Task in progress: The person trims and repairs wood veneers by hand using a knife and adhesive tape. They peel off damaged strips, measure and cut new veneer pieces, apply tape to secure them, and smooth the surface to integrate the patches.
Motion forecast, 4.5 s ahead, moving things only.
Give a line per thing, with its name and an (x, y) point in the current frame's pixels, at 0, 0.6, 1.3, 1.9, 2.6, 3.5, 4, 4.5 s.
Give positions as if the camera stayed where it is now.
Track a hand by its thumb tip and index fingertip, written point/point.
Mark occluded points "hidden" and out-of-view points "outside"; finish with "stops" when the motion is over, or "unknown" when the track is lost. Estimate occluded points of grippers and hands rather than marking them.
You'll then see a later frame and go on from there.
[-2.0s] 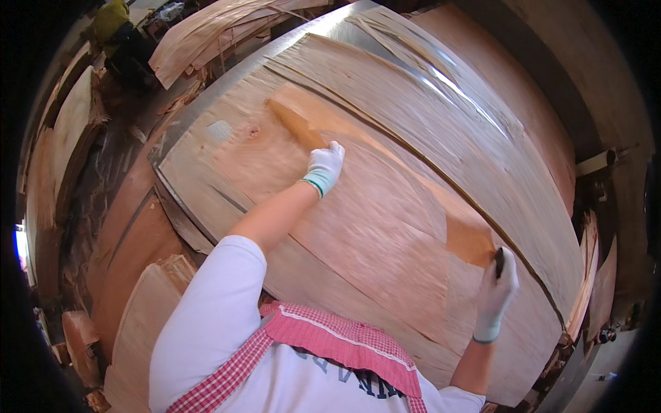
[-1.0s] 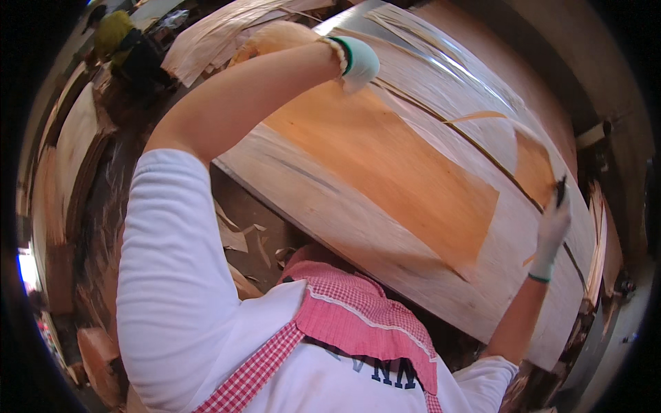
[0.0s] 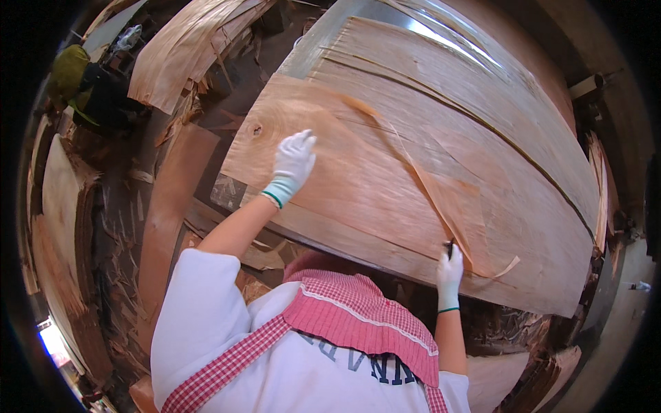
black utility knife: (450, 249) (438, 292) (409, 226) (310, 90) (362, 153) (414, 239) (420, 234) (275, 185)
orange veneer patch sheet: (356, 181) (351, 183) (345, 179) (345, 179) (345, 179) (366, 195) (334, 173) (355, 201)
long curled veneer offcut strips: hidden hidden hidden hidden hidden (443, 190) (421, 180) (421, 180)
left hand: (315, 153)/(317, 137) (246, 138)/(237, 131) (312, 129)/(308, 110) (301, 97)/(296, 79) (330, 136)/(334, 121) (376, 169)/(370, 168) (249, 160)/(251, 157) (256, 172)/(259, 165)
right hand: (444, 250)/(448, 242) (453, 266)/(450, 268) (405, 232)/(411, 230) (311, 96)/(317, 99) (372, 161)/(378, 161) (412, 250)/(420, 240) (416, 243)/(421, 237) (280, 190)/(288, 188)

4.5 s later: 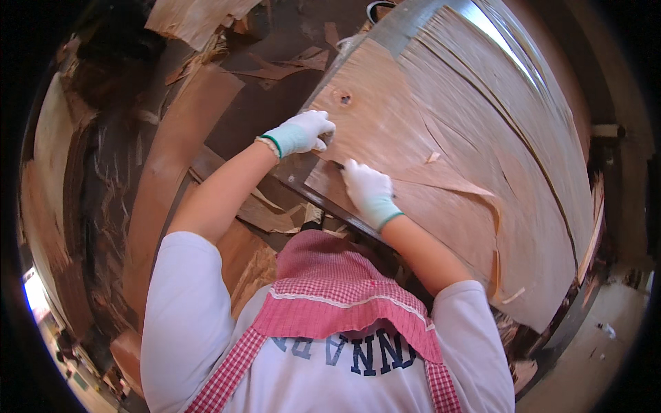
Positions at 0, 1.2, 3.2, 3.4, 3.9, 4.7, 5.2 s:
black utility knife: (339, 166) (512, 267) (534, 315) (495, 261) (465, 306) (427, 252) (412, 292)
long curled veneer offcut strips: (475, 192) (486, 214) (471, 243) (464, 238) (432, 267) (395, 229) (384, 253)
left hand: (321, 147)/(325, 139) (356, 151)/(372, 136) (366, 144)/(374, 132) (364, 142)/(371, 130) (362, 142)/(369, 130) (376, 151)/(383, 139) (375, 145)/(384, 141)
right hand: (346, 174)/(353, 172) (509, 270)/(512, 266) (530, 310)/(536, 312) (489, 268)/(500, 261) (465, 314)/(468, 304) (429, 260)/(435, 249) (411, 297)/(413, 289)

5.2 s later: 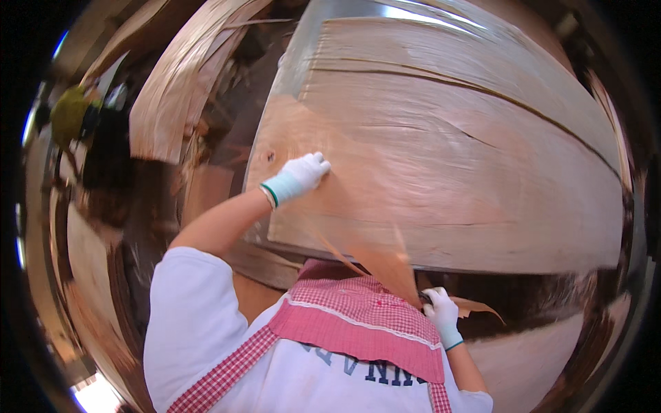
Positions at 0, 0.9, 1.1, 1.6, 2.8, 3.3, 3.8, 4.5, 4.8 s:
black utility knife: (424, 298) (306, 319) (276, 339) (276, 192) (290, 170) (282, 202) (289, 185) (301, 159) (329, 129)
long curled veneer offcut strips: (393, 271) (346, 303) (346, 303) hidden hidden hidden hidden hidden hidden
veneer offcut with a knot: hidden hidden hidden hidden (275, 153) (275, 153) (261, 154) (272, 126) (270, 130)
left hand: (317, 177)/(324, 170) (335, 176)/(340, 172) (338, 179)/(341, 176) (328, 125)/(344, 132) (304, 160)/(308, 175) (294, 196)/(293, 214) (296, 196)/(294, 217) (326, 90)/(337, 90) (295, 110)/(309, 104)
right hand: (426, 304)/(425, 295) (299, 318)/(297, 317) (273, 335)/(268, 331) (268, 194)/(273, 204) (283, 173)/(285, 184) (274, 210)/(275, 221) (225, 195)/(225, 204) (292, 154)/(296, 167) (319, 125)/(321, 134)

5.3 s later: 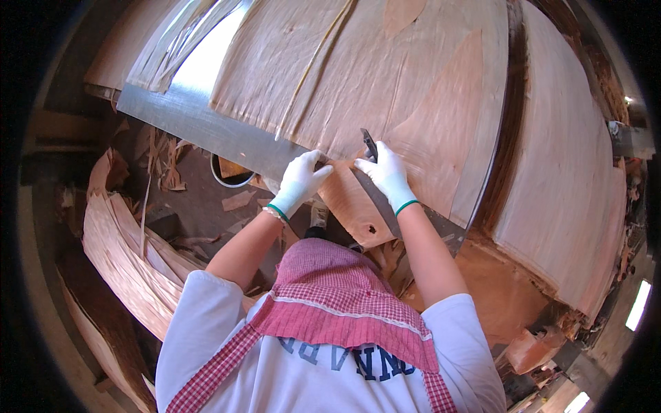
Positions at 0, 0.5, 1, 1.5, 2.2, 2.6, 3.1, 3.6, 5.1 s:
black utility knife: (370, 146) (367, 145) (366, 143) (373, 141) (368, 142) (369, 141) (368, 143) (400, 162) (313, 225)
veneer offcut with a knot: (353, 204) (354, 206) (355, 208) (327, 236) hidden hidden hidden hidden hidden
left hand: (330, 168)/(324, 162) (329, 166)/(324, 162) (329, 168)/(324, 166) (284, 229)/(278, 226) (329, 153)/(334, 157) (341, 150)/(341, 158) (345, 170)/(351, 156) (347, 171)/(355, 156) (297, 251)/(299, 239)
right hand: (359, 162)/(370, 156) (352, 163)/(373, 152) (350, 162)/(374, 152) (365, 145)/(373, 152) (355, 159)/(374, 152) (355, 160)/(375, 151) (355, 159)/(374, 151) (390, 160)/(391, 167) (302, 230)/(302, 227)

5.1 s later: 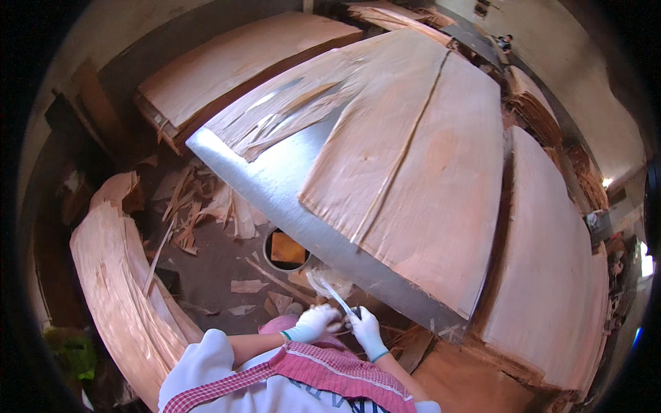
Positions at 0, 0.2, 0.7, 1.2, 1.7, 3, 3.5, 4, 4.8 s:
black utility knife: (356, 313) (372, 357) (400, 360) (406, 351) (396, 358) (310, 264) (279, 278) (470, 365) (470, 312)
white adhesive tape strip: (336, 296) (355, 334) (432, 390) (393, 341) (370, 340) (195, 236) (157, 272) (430, 354) (429, 288)
left hand: (341, 332)/(343, 323) (355, 350)/(363, 342) (393, 363)/(385, 360) (362, 343)/(370, 321) (345, 314)/(344, 315) (72, 200)/(68, 200) (241, 280)/(240, 273) (416, 327)/(414, 316) (386, 254)/(385, 245)
right hand: (347, 315)/(346, 314) (386, 362)/(383, 354) (399, 365)/(402, 356) (396, 349)/(397, 347) (391, 358)/(393, 355) (303, 257)/(308, 257) (268, 277)/(263, 263) (466, 364)/(465, 362) (465, 315)/(464, 317)

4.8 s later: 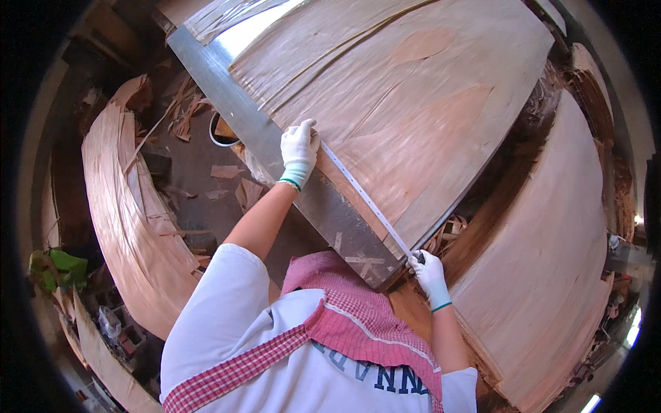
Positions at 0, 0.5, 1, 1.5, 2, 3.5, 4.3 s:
black utility knife: (419, 257) (418, 254) (454, 189) (469, 146) (506, 98) (475, 94) (456, 97)
white adhesive tape strip: (364, 196) (368, 204) (440, 185) (469, 165) (499, 98) (472, 101) (446, 101)
left hand: (315, 134)/(314, 122) (347, 182)/(346, 170) (399, 241)/(394, 218) (465, 167)/(463, 144) (479, 108)/(477, 96) (468, 109)/(461, 94) (446, 100)/(441, 100)
right hand: (411, 258)/(409, 260) (409, 257)/(407, 258) (447, 192)/(447, 195) (461, 151)/(462, 154) (498, 95)/(499, 100) (473, 93)/(477, 94) (452, 99)/(451, 100)

